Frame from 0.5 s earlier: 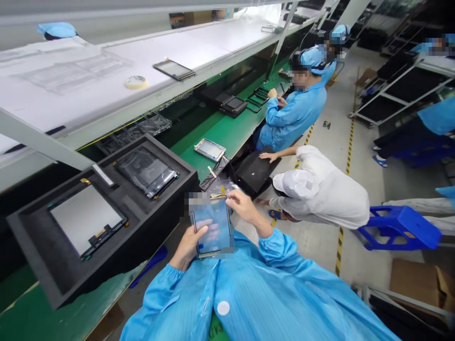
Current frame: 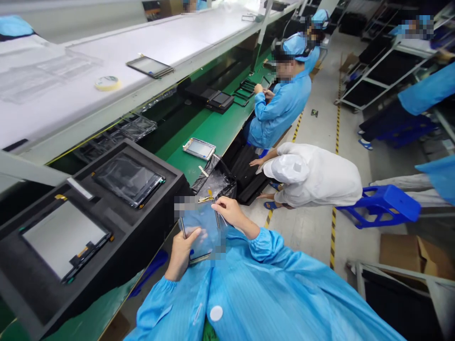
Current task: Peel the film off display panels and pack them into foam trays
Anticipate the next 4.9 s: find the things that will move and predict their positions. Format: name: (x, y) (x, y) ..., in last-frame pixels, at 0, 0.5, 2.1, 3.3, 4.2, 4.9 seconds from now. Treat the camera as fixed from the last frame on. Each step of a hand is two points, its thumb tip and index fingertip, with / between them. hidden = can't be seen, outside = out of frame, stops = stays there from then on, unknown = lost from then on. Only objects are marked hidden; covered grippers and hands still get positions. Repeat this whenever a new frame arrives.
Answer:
clear glass touch panel with blue tab: (201, 229) (210, 227) (201, 225) (217, 207) (219, 192) (214, 183)
clear glass touch panel with dark border: hidden hidden hidden (228, 205) (195, 171) (185, 165)
left hand: (201, 229)/(199, 228) (201, 224)/(204, 223) (184, 231)/(194, 226) (218, 213)/(219, 209) (218, 192)/(217, 195) (211, 185)/(211, 186)
right hand: (212, 205)/(217, 210) (224, 202)/(226, 211) unknown

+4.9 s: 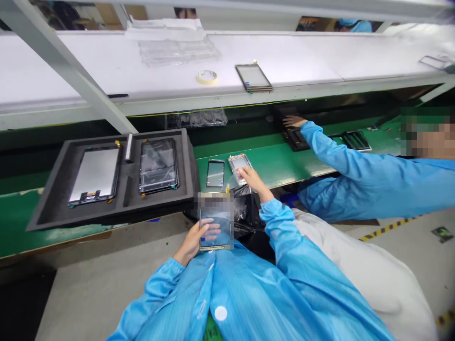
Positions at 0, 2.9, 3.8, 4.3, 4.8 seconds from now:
clear glass touch panel with blue tab: (215, 223) (214, 232) (275, 102) (255, 74) (213, 65)
left hand: (210, 224)/(212, 221) (213, 232)/(216, 235) (229, 208)/(232, 207) (191, 229)/(195, 229) (138, 245)/(147, 242)

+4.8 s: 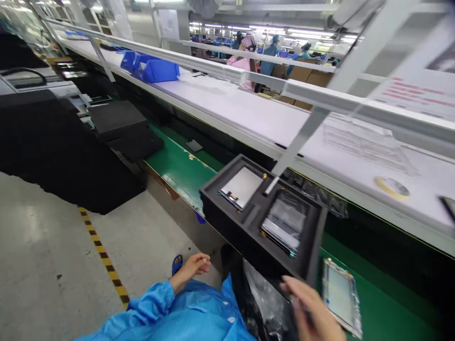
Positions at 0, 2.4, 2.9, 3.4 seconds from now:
black display panel: hidden (180, 173) (246, 184) (237, 178)
left hand: (208, 259)/(208, 260) (171, 170)/(182, 166) (241, 179)/(242, 169) (231, 176)/(235, 166)
right hand: (293, 299)/(287, 279) (180, 188)/(190, 182) (247, 195)/(258, 193) (238, 186)/(246, 182)

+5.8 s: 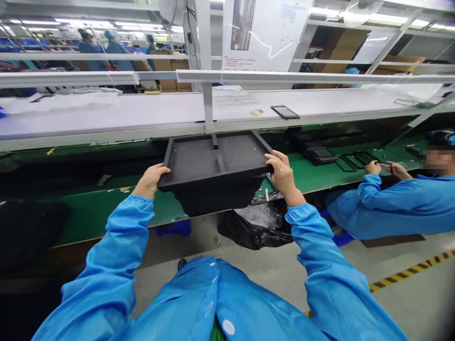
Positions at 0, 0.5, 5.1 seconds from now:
empty black foam tray: (217, 157) (166, 191) outside
left hand: (173, 168)/(173, 163) (109, 232)/(106, 223) unknown
right hand: (272, 167)/(263, 165) (227, 191)/(217, 191) (107, 250)/(111, 246)

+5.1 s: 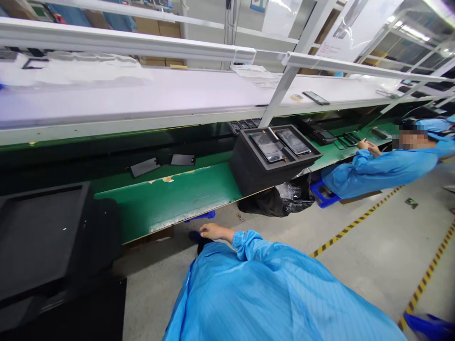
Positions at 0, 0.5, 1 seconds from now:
right hand: (201, 235)/(198, 232) (237, 233)/(236, 232) (234, 197)/(231, 196)

